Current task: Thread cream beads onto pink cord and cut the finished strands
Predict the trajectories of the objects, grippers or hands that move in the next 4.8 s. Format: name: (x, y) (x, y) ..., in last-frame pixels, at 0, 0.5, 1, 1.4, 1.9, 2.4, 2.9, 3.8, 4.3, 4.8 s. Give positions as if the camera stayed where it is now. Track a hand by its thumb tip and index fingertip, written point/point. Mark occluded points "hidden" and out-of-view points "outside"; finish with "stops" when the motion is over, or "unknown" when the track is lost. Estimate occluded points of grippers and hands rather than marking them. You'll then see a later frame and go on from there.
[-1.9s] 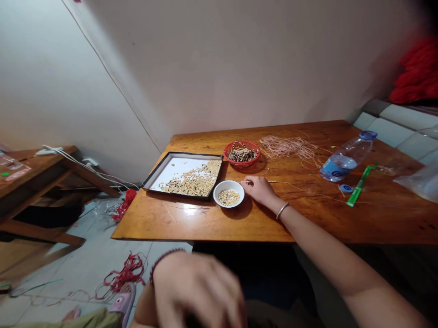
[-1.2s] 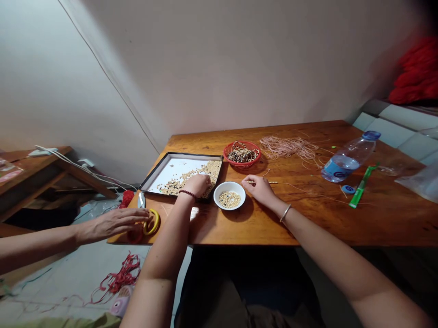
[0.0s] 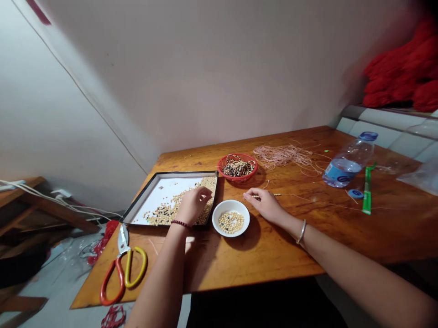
pink cord strung with cream beads: (255, 196) (252, 202) (251, 203) (250, 203) (251, 202) (251, 201) (249, 200) (249, 202) (248, 202) (252, 201)
left hand: (211, 197)/(212, 197) (238, 208)/(238, 204) (237, 206)/(238, 205) (239, 204)/(238, 203) (238, 203)/(237, 200) (239, 204)/(238, 203) (242, 203)/(236, 202) (244, 207)/(241, 207) (243, 208)/(238, 201) (240, 204)/(236, 199)
right hand: (244, 195)/(244, 200) (241, 203)/(241, 207) (242, 203)/(242, 207) (243, 204)/(243, 206) (244, 202)/(243, 205) (243, 202)/(242, 205) (240, 199)/(242, 205) (240, 201)/(245, 211) (239, 204)/(240, 210) (241, 200)/(242, 205)

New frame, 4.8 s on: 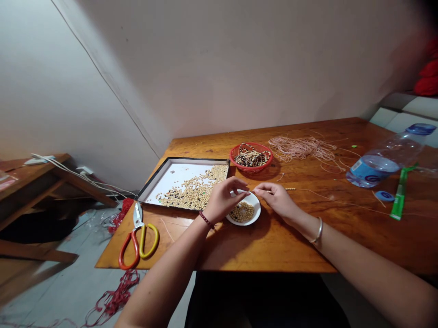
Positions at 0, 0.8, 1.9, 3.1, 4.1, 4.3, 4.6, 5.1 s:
pink cord strung with cream beads: (264, 191) (266, 191) (266, 191) (258, 189) (255, 185) (256, 185) (257, 191) (255, 194)
left hand: (252, 193)/(247, 188) (252, 194)/(245, 187) (252, 194)/(245, 187) (249, 194)/(248, 195) (242, 187)/(244, 186) (242, 187)/(243, 184) (245, 191)/(247, 187) (251, 196)/(251, 192)
right hand: (253, 189)/(253, 194) (254, 190)/(254, 195) (255, 190)/(254, 194) (254, 188)/(252, 191) (262, 180)/(261, 183) (268, 175)/(261, 180) (257, 182)/(250, 191) (253, 190)/(251, 198)

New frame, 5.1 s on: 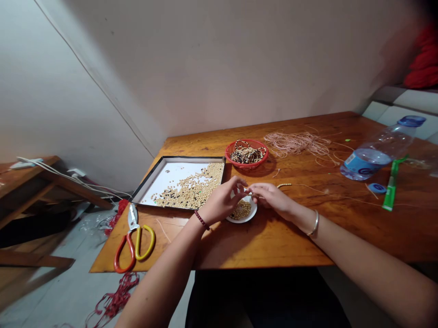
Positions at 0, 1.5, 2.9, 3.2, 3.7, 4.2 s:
pink cord strung with cream beads: (251, 191) (261, 189) (258, 192) (256, 191) (255, 193) (259, 189)
left hand: (247, 194)/(247, 189) (216, 188)/(213, 183) (211, 190)/(212, 189) (232, 195)/(234, 193) (240, 195)/(241, 193) (244, 197)/(242, 193)

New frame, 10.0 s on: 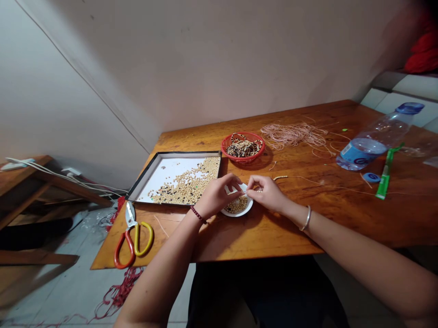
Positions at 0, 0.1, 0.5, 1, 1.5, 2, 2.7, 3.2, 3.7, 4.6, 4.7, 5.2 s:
pink cord strung with cream beads: (257, 189) (257, 189) (257, 188) (253, 191) (255, 192) (243, 177) (240, 174) (237, 178) (237, 174) (245, 174) (246, 175) (251, 178)
left hand: (244, 193)/(241, 187) (244, 193)/(241, 190) (243, 194)/(243, 191) (245, 195)/(243, 194) (245, 195)/(240, 194) (232, 178)/(231, 178) (225, 173)/(226, 175) (230, 173)/(229, 175) (241, 183)/(240, 186) (241, 188)/(241, 190) stops
right hand: (246, 191)/(248, 192) (246, 191)/(248, 192) (247, 190)/(249, 191) (248, 188)/(249, 191) (251, 182)/(250, 187) (254, 175)/(254, 182) (251, 176)/(251, 178) (242, 187)/(242, 187) (242, 185)/(242, 187) (249, 178)/(246, 177) (254, 172)/(250, 171) (255, 168)/(254, 171)

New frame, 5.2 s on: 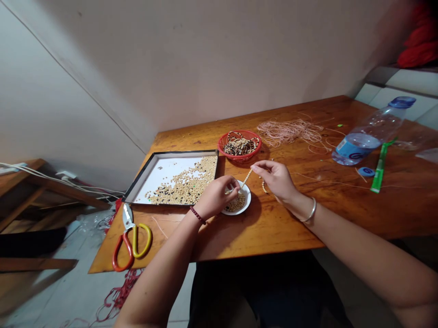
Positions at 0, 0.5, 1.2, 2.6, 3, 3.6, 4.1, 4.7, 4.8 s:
pink cord strung with cream beads: (248, 176) (248, 174) (247, 171) (248, 172) (250, 175) (250, 176) (247, 176) (236, 174) (235, 173)
left hand: (239, 189)/(239, 190) (242, 187)/(240, 189) (235, 180)/(235, 179) (236, 185)/(234, 186) (239, 188)/(237, 189) (237, 189)/(236, 190) (230, 183)/(230, 184) (224, 176)/(225, 179) (223, 176)/(225, 178)
right hand: (251, 166)/(251, 169) (254, 163)/(254, 166) (255, 163)/(257, 167) (262, 158)/(252, 164) (259, 161)/(243, 164) (261, 160)/(245, 164) (255, 163)/(260, 167) (247, 174)/(247, 175) (247, 173)/(248, 175)

